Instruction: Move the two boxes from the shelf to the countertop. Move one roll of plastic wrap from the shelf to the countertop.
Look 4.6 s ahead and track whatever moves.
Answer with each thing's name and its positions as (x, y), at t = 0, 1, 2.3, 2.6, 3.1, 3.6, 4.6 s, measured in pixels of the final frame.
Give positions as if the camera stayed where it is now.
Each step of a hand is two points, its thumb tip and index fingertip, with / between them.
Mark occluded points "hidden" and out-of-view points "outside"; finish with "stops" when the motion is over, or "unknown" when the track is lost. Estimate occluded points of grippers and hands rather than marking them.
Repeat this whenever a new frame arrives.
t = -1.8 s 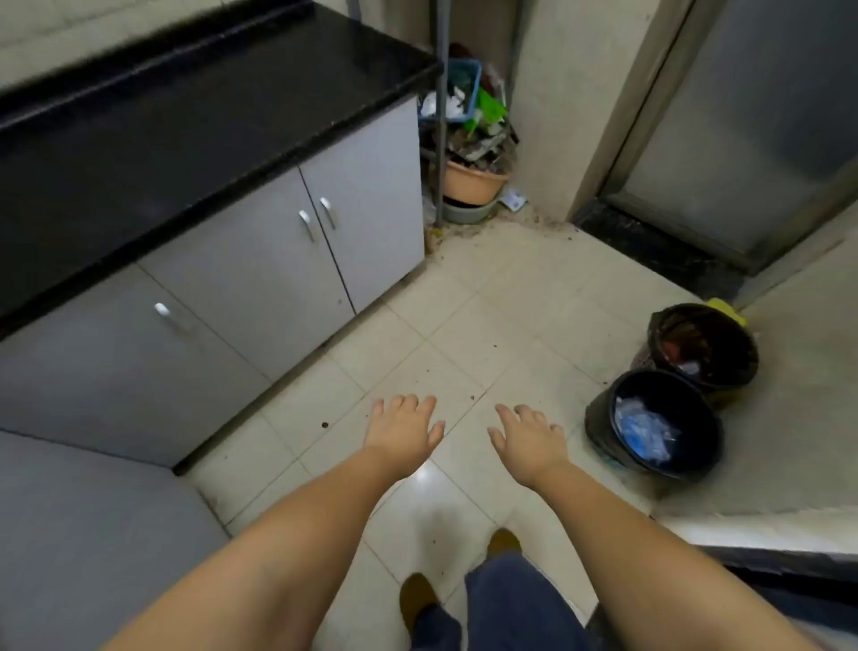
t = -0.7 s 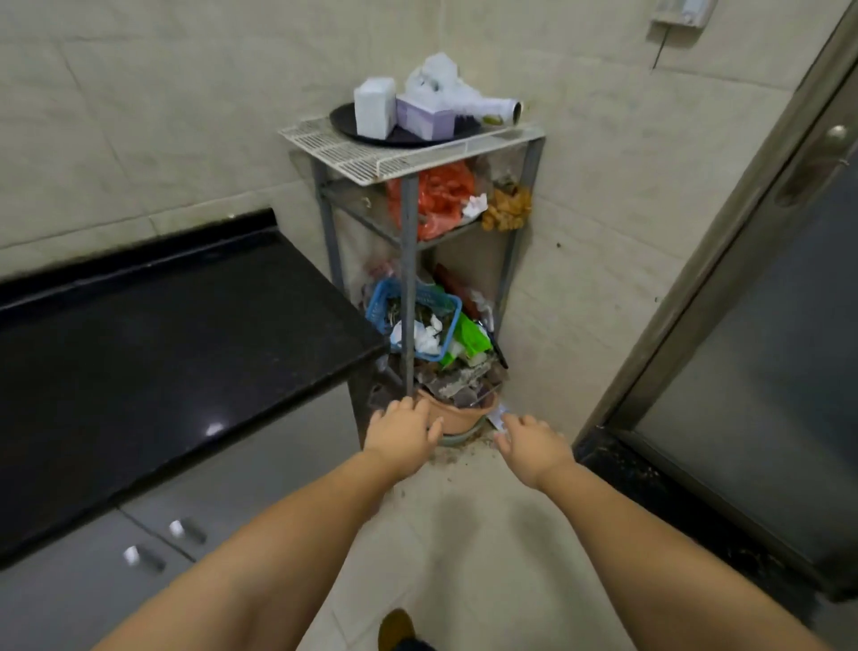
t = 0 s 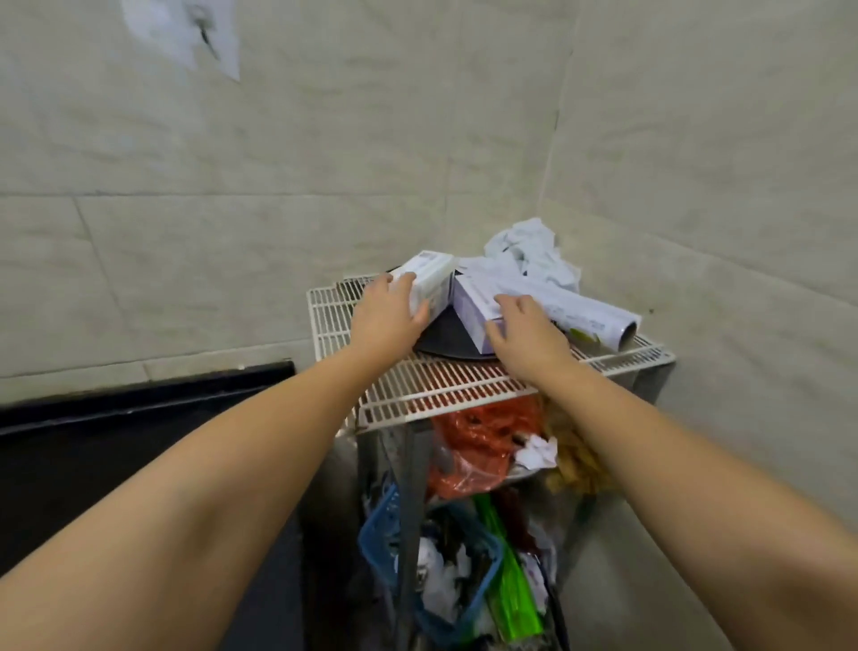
white rectangular tissue pack: (425, 282) outside hidden hidden hidden outside outside
purple cardboard box: (477, 309) (108, 335) (143, 527) (143, 527) (143, 527) (143, 527) (25, 550)
thick plastic wrap roll: (563, 307) (563, 307) (551, 301) (547, 298) (533, 292) (257, 253) (163, 458)
printed paper wrapper: (570, 311) (570, 311) (557, 302) (551, 300) (535, 294) (260, 259) (167, 461)
left hand: (424, 301)/(409, 276) (1, 375)/outside (445, 320)/(439, 300) (471, 334)/(461, 328) (470, 334)/(462, 330) (203, 423)/(210, 429) (58, 540)/(9, 555)
right hand: (487, 318)/(498, 298) (150, 354)/(173, 307) (469, 300)/(472, 273) (521, 322)/(519, 271) (515, 292)/(541, 281) (231, 261)/(272, 253) (136, 468)/(170, 449)

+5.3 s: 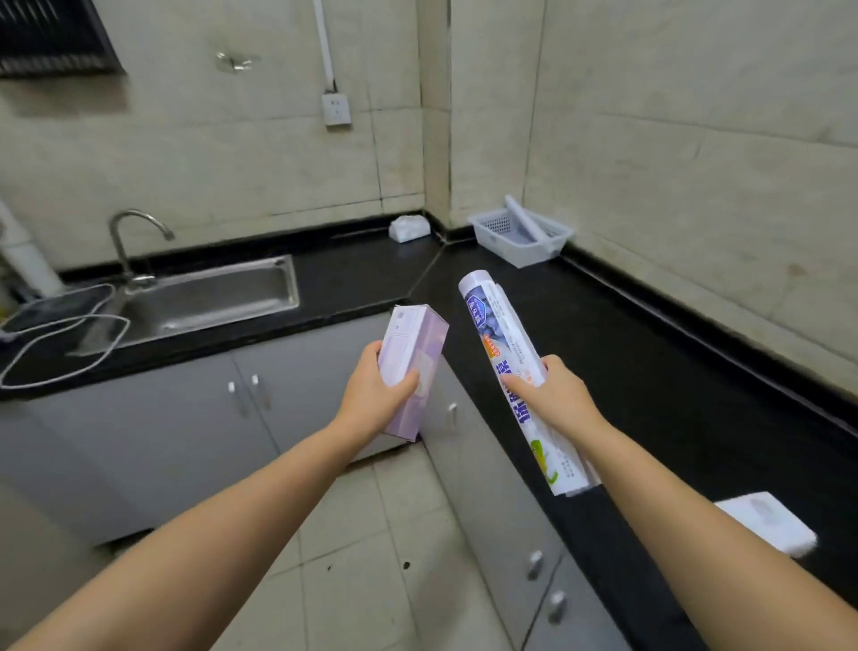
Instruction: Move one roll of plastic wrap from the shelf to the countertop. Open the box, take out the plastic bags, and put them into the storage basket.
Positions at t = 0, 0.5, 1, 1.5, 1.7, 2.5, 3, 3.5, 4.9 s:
purple cardboard box: (412, 369) (398, 302) (454, 269) (484, 269) (485, 280) (496, 238) (501, 231) (497, 222) (513, 223)
thick plastic wrap roll: (526, 383) (490, 331) (540, 320) (549, 352) (551, 358) (551, 374) stops
printed paper wrapper: (528, 388) (491, 335) (540, 323) (548, 355) (550, 361) (555, 376) stops
left hand: (413, 371)/(393, 345) (400, 301)/(388, 283) (456, 269)/(452, 257) (484, 275)/(486, 270) (480, 285)/(493, 276) (503, 251)/(521, 236) (503, 241)/(520, 228) (496, 236)/(514, 217) (506, 230)/(523, 210)
right hand: (501, 375)/(529, 371) (455, 308)/(479, 308) (513, 273)/(531, 288) (521, 298)/(544, 308) (519, 303)/(542, 309) (515, 235)/(526, 236) (529, 233)/(529, 233) (511, 222)/(518, 212) (517, 215)/(527, 214)

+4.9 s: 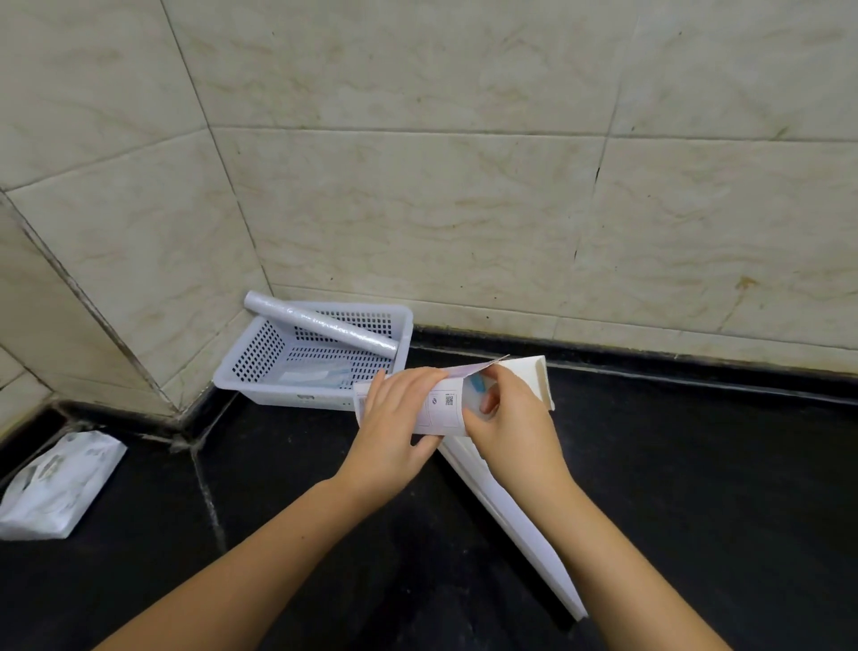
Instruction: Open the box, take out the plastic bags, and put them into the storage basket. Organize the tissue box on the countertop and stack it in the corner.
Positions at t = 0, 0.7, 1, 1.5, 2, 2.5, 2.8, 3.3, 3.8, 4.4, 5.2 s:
purple cardboard box: (436, 403) (366, 500) (358, 528) stops
thick plastic wrap roll: (512, 521) (512, 521) (512, 521) (512, 521) (512, 521) (512, 521) (541, 529) (555, 490) (450, 335) (328, 345) (330, 344)
printed paper wrapper: (516, 523) (516, 523) (516, 523) (516, 523) (516, 523) (516, 523) (550, 529) (497, 506) (432, 463) stops
bundle of clear plastic bags: (477, 392) (454, 426) (403, 413) (342, 390) (303, 382) (311, 375) stops
left hand: (437, 428)/(450, 374) (391, 513)/(378, 456) (364, 406)/(365, 392) (315, 371)/(314, 362) (270, 382)/(271, 397) (303, 378)/(308, 377) (448, 463)/(466, 446) (425, 477)/(431, 484) (331, 392)/(329, 375) (320, 396)/(311, 390) (520, 369)/(508, 367)
right hand: (461, 397)/(467, 380) (496, 408)/(490, 418) (443, 403)/(427, 402) (344, 375)/(341, 382) (306, 375)/(302, 377) (368, 335)/(367, 329) (492, 441)/(490, 436) (537, 479)/(549, 451) (426, 339)/(426, 307) (320, 351)/(315, 327) (614, 375)/(626, 355)

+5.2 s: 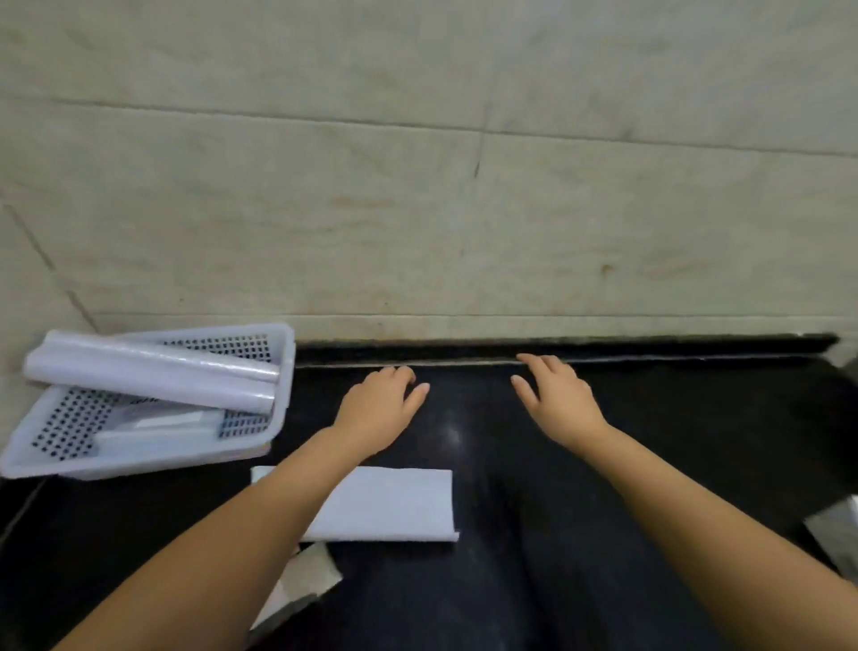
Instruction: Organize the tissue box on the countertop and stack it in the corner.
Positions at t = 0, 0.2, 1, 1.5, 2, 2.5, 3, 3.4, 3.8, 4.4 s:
white rectangular tissue pack: (838, 534) (838, 534) (781, 555) (620, 492) outside outside outside outside outside outside
left hand: (425, 383)/(412, 381) (624, 419)/(600, 417) outside (704, 478)/(660, 470) outside outside outside outside outside outside
right hand: (515, 375)/(522, 352) (709, 419)/(708, 398) outside (808, 518)/(800, 492) (273, 576)/(263, 530) outside outside outside outside outside

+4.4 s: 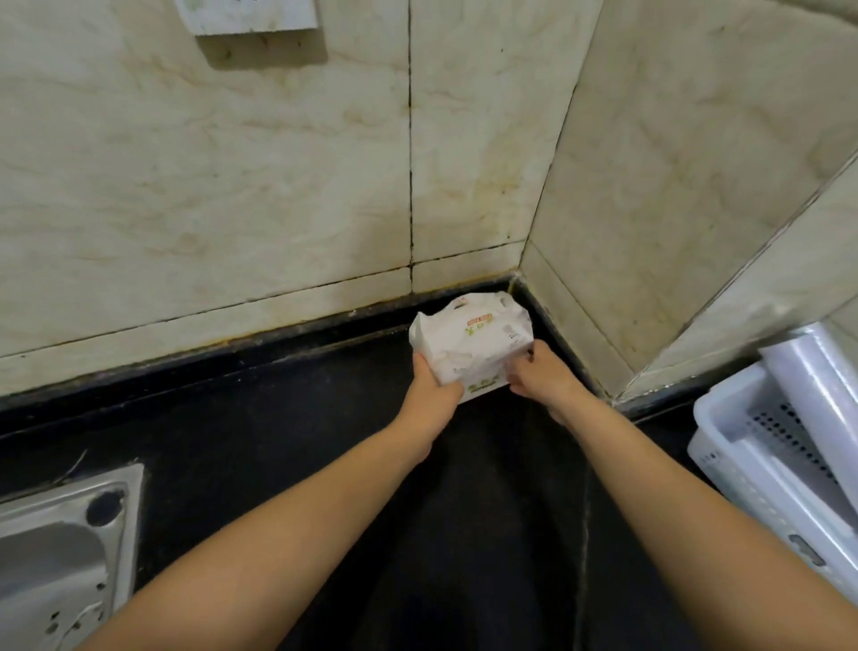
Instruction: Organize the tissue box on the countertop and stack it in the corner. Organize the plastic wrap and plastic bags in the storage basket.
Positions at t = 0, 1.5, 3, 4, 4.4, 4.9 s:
white rectangular tissue pack: (480, 380) (480, 335) stops
thick plastic wrap roll: (821, 403) (821, 403) (821, 403) (821, 403) (821, 403) outside
bundle of clear plastic bags: hidden (795, 495) (833, 533) (808, 520) (797, 515) (816, 518)
crumpled soft tissue pack: (471, 336) (478, 289) stops
left hand: (464, 389)/(439, 338) (773, 478)/(791, 480) (762, 442)/(775, 455) (768, 480)/(775, 481) (743, 455)/(744, 469) (783, 479)/(824, 477)
right hand: (508, 358)/(512, 347) (830, 534)/(822, 506) outside (798, 524)/(769, 499) (833, 498)/(807, 516) outside

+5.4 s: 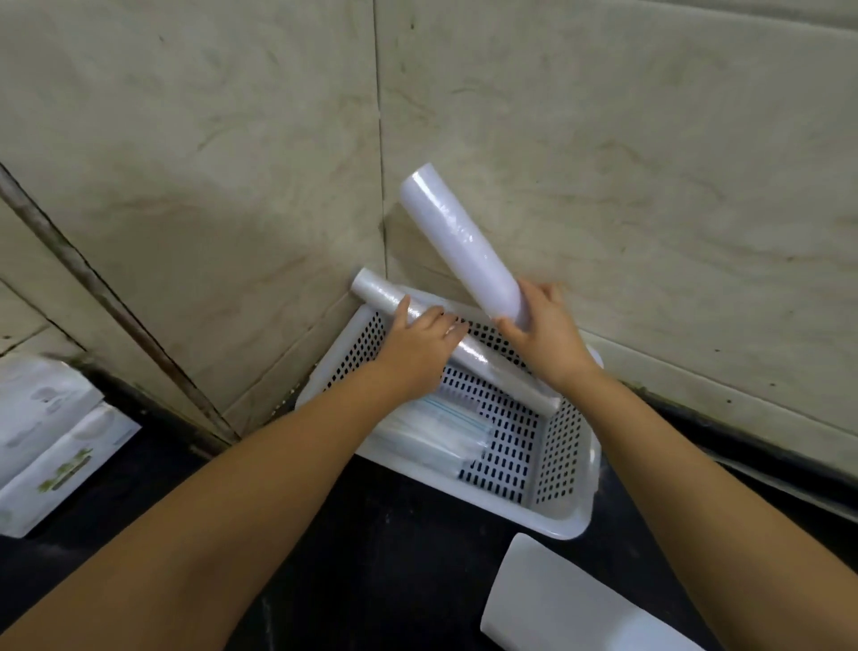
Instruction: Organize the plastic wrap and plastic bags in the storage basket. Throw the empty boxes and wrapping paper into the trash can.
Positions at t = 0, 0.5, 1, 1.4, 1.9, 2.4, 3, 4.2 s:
thick plastic wrap roll: (485, 273) (449, 330) (461, 322) (461, 322) (461, 322) (461, 322) hidden hidden
printed paper wrapper: (570, 601) (570, 601) (570, 601) (611, 620) outside hidden hidden hidden
thin plastic wrap roll: (456, 342) (443, 365) (448, 353) (448, 353) (448, 353) (448, 353) hidden hidden
left hand: (436, 355)/(465, 316) (414, 394)/(445, 350) (482, 545)/(509, 488) outside outside unknown
right hand: (497, 315)/(511, 278) (474, 354)/(483, 337) (640, 475)/(618, 470) outside/(642, 607) outside unknown

